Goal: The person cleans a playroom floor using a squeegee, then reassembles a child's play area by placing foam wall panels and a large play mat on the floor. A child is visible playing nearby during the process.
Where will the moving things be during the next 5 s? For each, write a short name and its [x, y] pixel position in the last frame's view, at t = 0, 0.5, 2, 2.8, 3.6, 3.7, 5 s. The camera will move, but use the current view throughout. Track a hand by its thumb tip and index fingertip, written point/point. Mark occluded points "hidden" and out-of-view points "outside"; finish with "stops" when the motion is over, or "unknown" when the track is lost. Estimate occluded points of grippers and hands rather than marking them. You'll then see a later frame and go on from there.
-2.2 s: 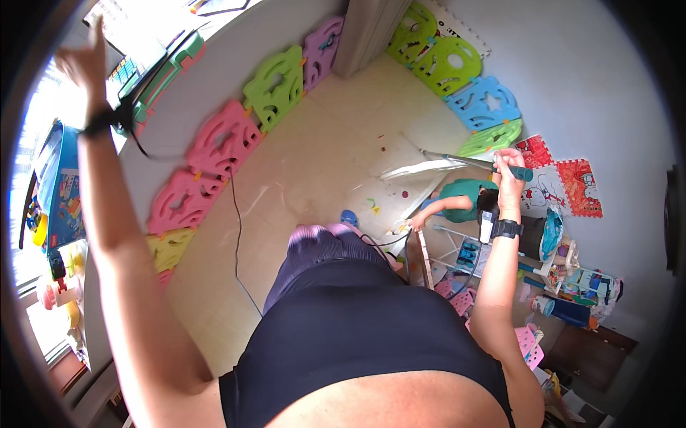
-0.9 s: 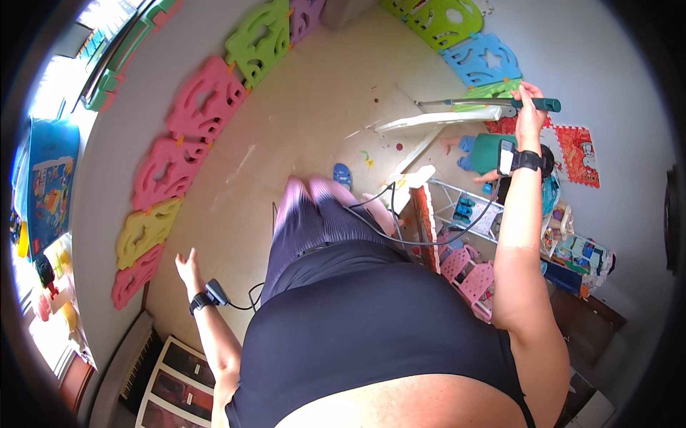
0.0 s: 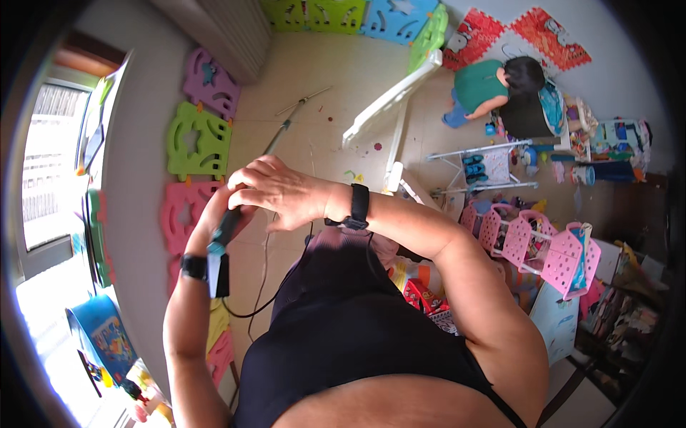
long-handled squeegee: [274, 140] [283, 148] [273, 153] [262, 140] [300, 148] [301, 153] [337, 146]
red foam puzzle mat: [420, 195] [420, 195] [533, 218] [539, 385] [518, 363] stops
white plastic playpen panel: [388, 102] [388, 102] [388, 102] [388, 102] [388, 102] [388, 102] [422, 124]
left hand: [236, 181]/[249, 179] [239, 242]/[228, 226] [270, 178]/[265, 176] [210, 175]/[206, 178] [252, 208]/[253, 195] [252, 216]/[253, 202] [274, 210]/[278, 190]
right hand: [262, 222]/[241, 204] [380, 197]/[396, 196] [524, 305]/[529, 297] [511, 408]/[511, 409] [399, 187]/[399, 186] [391, 181]/[393, 180] [422, 174]/[436, 170]

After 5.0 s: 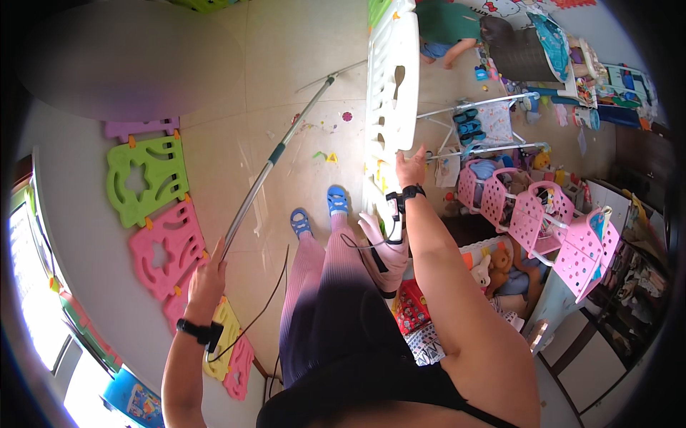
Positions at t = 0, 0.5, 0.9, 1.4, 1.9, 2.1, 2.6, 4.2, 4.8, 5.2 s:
long-handled squeegee: [277, 154] [230, 214] [241, 228] [306, 233] [247, 304] [254, 312] [309, 294] [222, 37] outside [323, 121]
white plastic playpen panel: [392, 80] [397, 87] [396, 89] [394, 93] [394, 95] [393, 95] [393, 103] [387, 74] stops
left hand: [223, 263]/[220, 238] [226, 341]/[214, 321] [252, 346]/[236, 323] [286, 359]/[275, 338] [284, 402]/[265, 386] [297, 402]/[277, 384] [328, 396]/[315, 377] [101, 73]/[87, 77] unknown
right hand: [401, 153]/[417, 144] [392, 159]/[402, 154] [392, 167]/[409, 153] [391, 166]/[408, 155] [392, 170]/[411, 154] [391, 187]/[408, 180] [393, 189]/[403, 181] [381, 182]/[382, 187] [289, 41]/[284, 53] [340, 97]/[322, 79]

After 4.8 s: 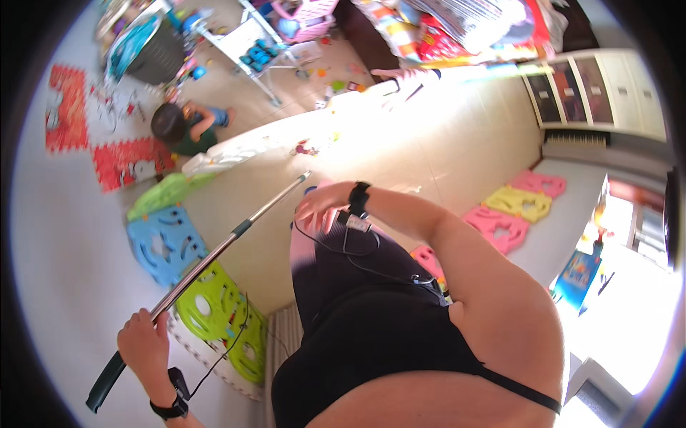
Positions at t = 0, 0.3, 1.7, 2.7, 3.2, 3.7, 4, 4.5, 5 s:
long-handled squeegee: [241, 228] [338, 168] [470, 143] [429, 183] [326, 229] [306, 249] [307, 251] [288, 268] [275, 251]
white plastic playpen panel: [252, 144] [252, 144] [252, 144] [252, 144] [267, 141] [257, 144] [263, 135] [301, 151] [273, 139]
left hand: [160, 315]/[148, 325] [276, 190]/[263, 191] [219, 149]/[226, 129] [240, 143]/[249, 130] [199, 167]/[206, 157] [201, 173]/[208, 164] [225, 159]/[235, 146] [269, 155]/[268, 148] [254, 145]/[254, 138]
right hand: [298, 218]/[300, 218] [313, 165]/[301, 184] [438, 173]/[434, 173] [399, 263]/[411, 253] [298, 345]/[313, 331] [286, 360]/[298, 347] [294, 303]/[307, 296] [275, 295]/[287, 288] [259, 276]/[271, 272]

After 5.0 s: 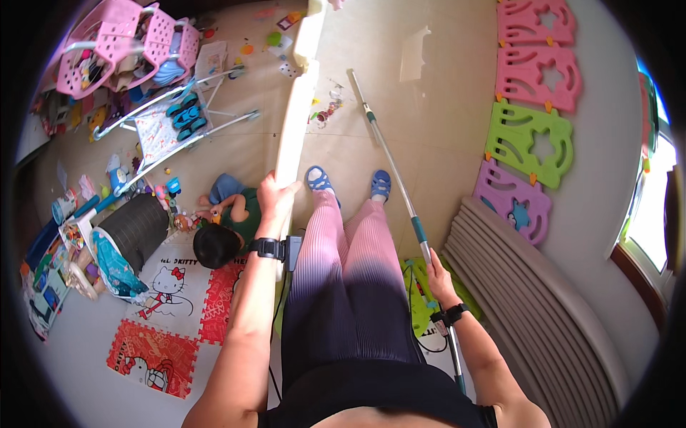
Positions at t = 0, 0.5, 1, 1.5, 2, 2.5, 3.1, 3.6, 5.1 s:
long-handled squeegee: [418, 229] [372, 244] [430, 243] [405, 201] [421, 225] [417, 209] [416, 214] [418, 231] [397, 153]
white plastic playpen panel: [293, 139] [288, 149] [290, 161] [298, 156] [308, 157] [322, 158] [324, 157] [320, 160] [324, 151]
left hand: [298, 182]/[288, 176] [291, 183]/[283, 173] [290, 182]/[282, 175] [289, 184]/[280, 178] [289, 192]/[279, 185] [298, 201]/[286, 195] stops
right hand: [428, 265]/[432, 249] [390, 279]/[386, 266] [442, 271]/[442, 262] [422, 226]/[421, 219] [436, 249]/[434, 243] [433, 235]/[431, 220] [432, 238]/[431, 224] [434, 256]/[432, 240] [413, 179]/[411, 166]

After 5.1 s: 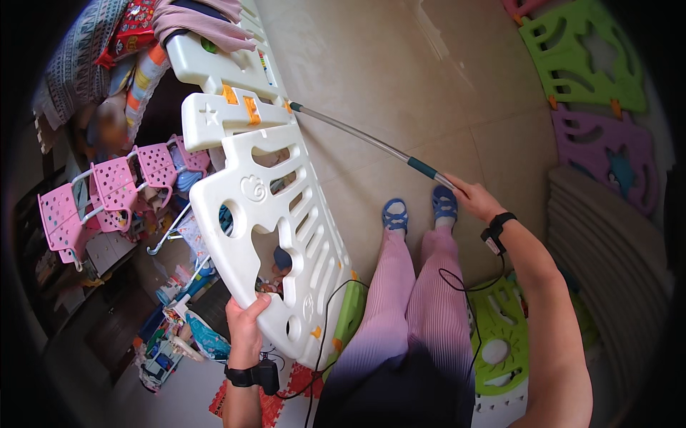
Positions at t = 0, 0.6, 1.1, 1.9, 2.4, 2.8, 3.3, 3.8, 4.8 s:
long-handled squeegee: [421, 167] [510, 147] [465, 48] [440, 164] [499, 240] [421, 192] [526, 266] [472, 244] [479, 259]
right hand: [456, 192]/[448, 175] [523, 189]/[524, 171] [490, 80]/[486, 64] [478, 191]/[468, 171] [521, 275]/[519, 252] [454, 217]/[447, 199] [544, 302]/[545, 280] [503, 270]/[496, 249] [506, 288]/[501, 266]

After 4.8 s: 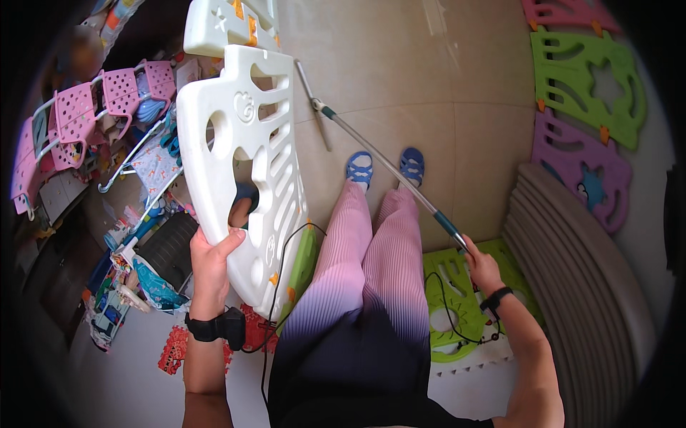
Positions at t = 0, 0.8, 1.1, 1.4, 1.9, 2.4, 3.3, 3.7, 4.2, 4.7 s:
long-handled squeegee: [445, 224] [488, 257] [513, 223] [496, 203] [421, 150] [420, 162] [478, 218] [486, 216] [517, 215] [521, 175]
white plastic playpen panel: [244, 177] [258, 172] [260, 166] [257, 174] [253, 173] [251, 170] [226, 171] [230, 164] [227, 194] [227, 194]
left hand: [243, 232]/[233, 225] [241, 231]/[231, 220] [241, 229]/[230, 219] [242, 229]/[230, 219] [243, 230]/[233, 221] [242, 227]/[232, 219] [239, 184]/[230, 183] [255, 195]/[234, 194] [226, 246]/[199, 237] [219, 296]/[201, 280]
right hand: [467, 256]/[465, 234] [494, 294]/[501, 275] [512, 262]/[520, 246] [501, 242]/[508, 222] [446, 186]/[444, 164] [445, 197]/[444, 176] [491, 269]/[497, 245] [503, 268]/[510, 242] [543, 272]/[552, 259] [546, 195]/[545, 193]

